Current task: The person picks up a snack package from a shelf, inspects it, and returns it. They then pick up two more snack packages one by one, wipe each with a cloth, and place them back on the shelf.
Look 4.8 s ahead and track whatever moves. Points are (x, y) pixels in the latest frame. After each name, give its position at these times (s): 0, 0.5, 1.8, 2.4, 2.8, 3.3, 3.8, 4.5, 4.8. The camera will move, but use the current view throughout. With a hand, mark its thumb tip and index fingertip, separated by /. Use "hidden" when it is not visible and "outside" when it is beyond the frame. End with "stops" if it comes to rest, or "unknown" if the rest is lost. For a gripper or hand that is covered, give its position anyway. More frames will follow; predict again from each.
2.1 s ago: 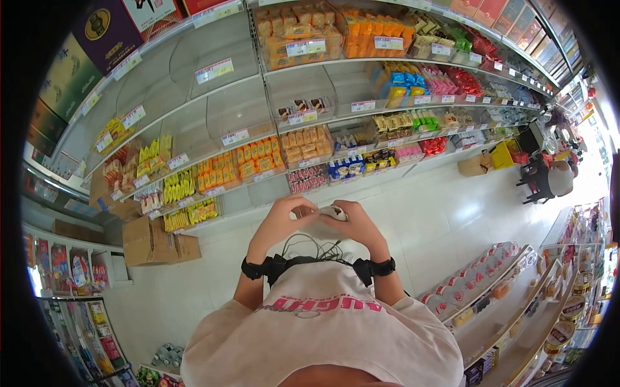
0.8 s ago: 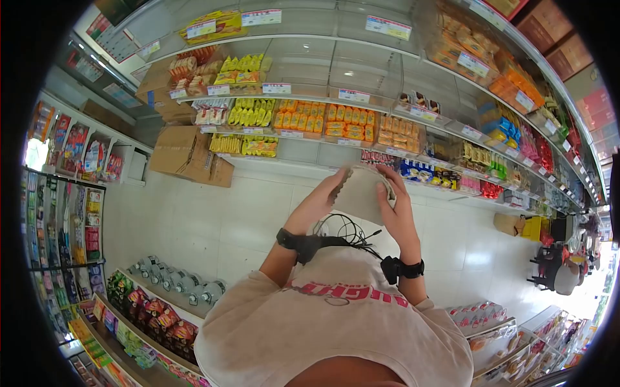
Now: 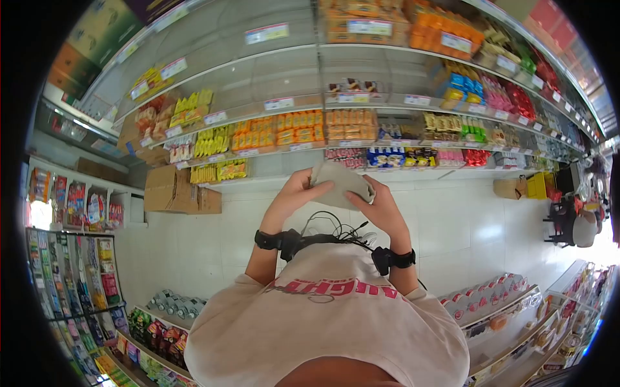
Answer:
gray cleaning cloth: (340, 185) (423, 189) (471, 67) (506, 46) (503, 40) (487, 47) (479, 66) (455, 60) (465, 60)
orange snack package: hidden hidden (456, 22) (456, 22) (459, 22) (471, 50) (457, 62) stops
left hand: (331, 185)/(336, 176) (417, 185)/(412, 177) (443, 51)/(446, 44) (463, 29)/(464, 18) (465, 30)/(467, 20) (468, 56)/(470, 39) (455, 60)/(455, 48) (454, 67)/(448, 48) (454, 73)/(449, 54)
right hand: (348, 195)/(354, 176) (432, 186)/(422, 182) (474, 67)/(473, 65) (506, 48)/(508, 40) (499, 40)/(504, 32) (486, 51)/(476, 42) (469, 61)/(471, 63) (468, 62)/(458, 63) (459, 64)/(458, 52)

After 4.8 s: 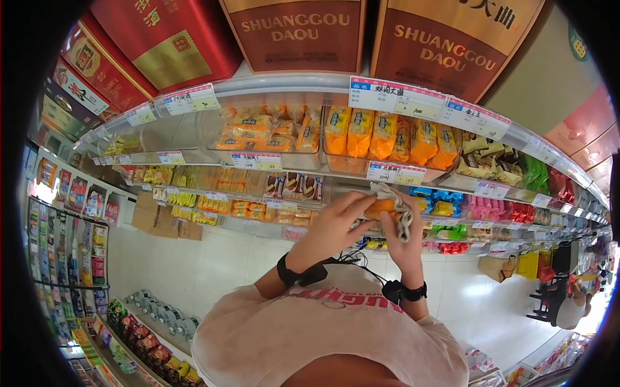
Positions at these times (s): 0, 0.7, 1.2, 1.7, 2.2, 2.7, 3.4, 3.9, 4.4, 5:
gray cleaning cloth: (397, 208) (406, 231) (399, 222) (383, 237) (406, 229) (386, 221) (381, 209) (398, 219) (390, 214) (379, 212)
orange snack package: (382, 207) (388, 219) (371, 219) (355, 227) (358, 222) (371, 213) (358, 212) (365, 218) (364, 210) (355, 208)
left hand: (372, 228)/(373, 197) (373, 232)/(377, 203) (361, 228)/(364, 204) (346, 226)/(351, 206) (347, 225)/(353, 203) (357, 217)/(354, 200) (353, 211)/(354, 198) (370, 231)/(371, 206) (368, 223)/(365, 191) (358, 219)/(357, 199)
right hand: (382, 215)/(391, 193) (382, 236)/(386, 207) (374, 235)/(385, 208) (358, 252)/(375, 238) (388, 223)/(393, 214) (363, 219)/(364, 206) (369, 209)/(372, 204) (387, 212)/(383, 205) (376, 212)/(376, 200) (365, 214)/(364, 209)

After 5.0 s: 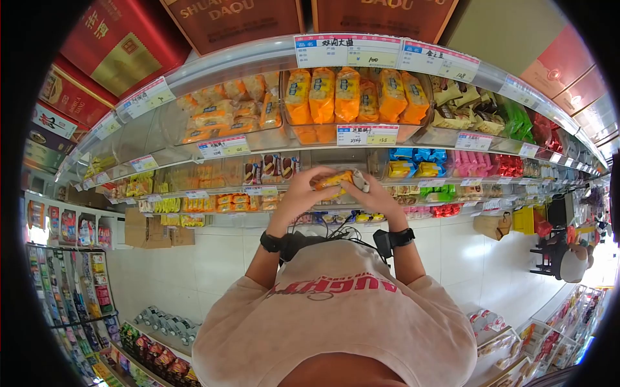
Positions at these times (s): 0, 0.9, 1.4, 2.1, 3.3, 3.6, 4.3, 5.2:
gray cleaning cloth: (358, 180) (345, 161) (362, 158) (370, 135) (421, 196) (408, 188) (437, 188) (386, 192)
orange snack package: (333, 180) hidden hidden (347, 160) hidden hidden hidden hidden
orange snack package: (347, 94) (347, 94) (347, 94) (347, 94) (365, 166) (357, 176) (344, 176) (350, 200)
left hand: (338, 190)/(333, 169) (337, 169)/(335, 159) (344, 169)/(342, 161) (335, 116)/(339, 95) (363, 172)/(344, 118) (364, 192)/(364, 155) (344, 195)/(341, 157) (353, 225)/(360, 189)
right hand: (344, 184)/(343, 179) (343, 165)/(348, 162) (353, 160)/(359, 151) (365, 142)/(374, 110) (388, 186)/(401, 171) (386, 179)/(393, 161) (431, 173)/(440, 163) (365, 205)/(363, 174)

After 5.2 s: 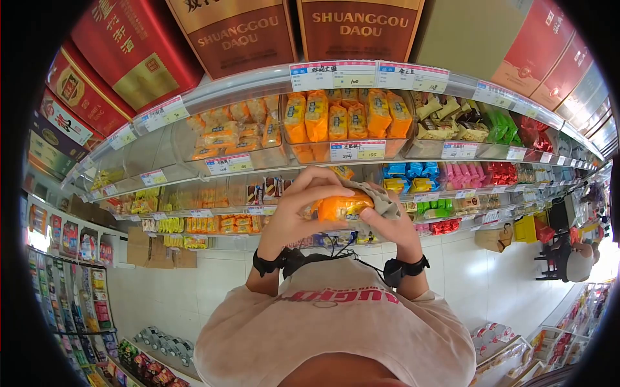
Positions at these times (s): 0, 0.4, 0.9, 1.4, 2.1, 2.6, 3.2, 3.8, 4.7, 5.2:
gray cleaning cloth: (376, 199) (386, 203) (402, 201) (418, 173) (382, 176) (394, 177) (368, 178) (371, 167) (353, 191) (380, 194)
orange snack package: (344, 208) (352, 191) (366, 201) (348, 186) (361, 178) (368, 176) (344, 166) (348, 181) (326, 184) (327, 176)
left hand: (346, 229)/(351, 195) (350, 213)/(346, 158) (360, 226)/(371, 171) (350, 204)/(340, 166) (361, 195)/(354, 165) (361, 194)/(356, 165) (349, 182)/(338, 151) (344, 190)/(341, 158) (314, 185)/(315, 165) (317, 191)/(302, 153)
right hand: (357, 211)/(354, 185) (366, 204)/(362, 188) (384, 211)/(375, 191) (403, 182)/(408, 167) (369, 175)/(366, 161) (375, 177)/(373, 158) (358, 189)/(360, 161) (363, 183)/(360, 163) (325, 212)/(336, 195) (360, 185)/(361, 179)

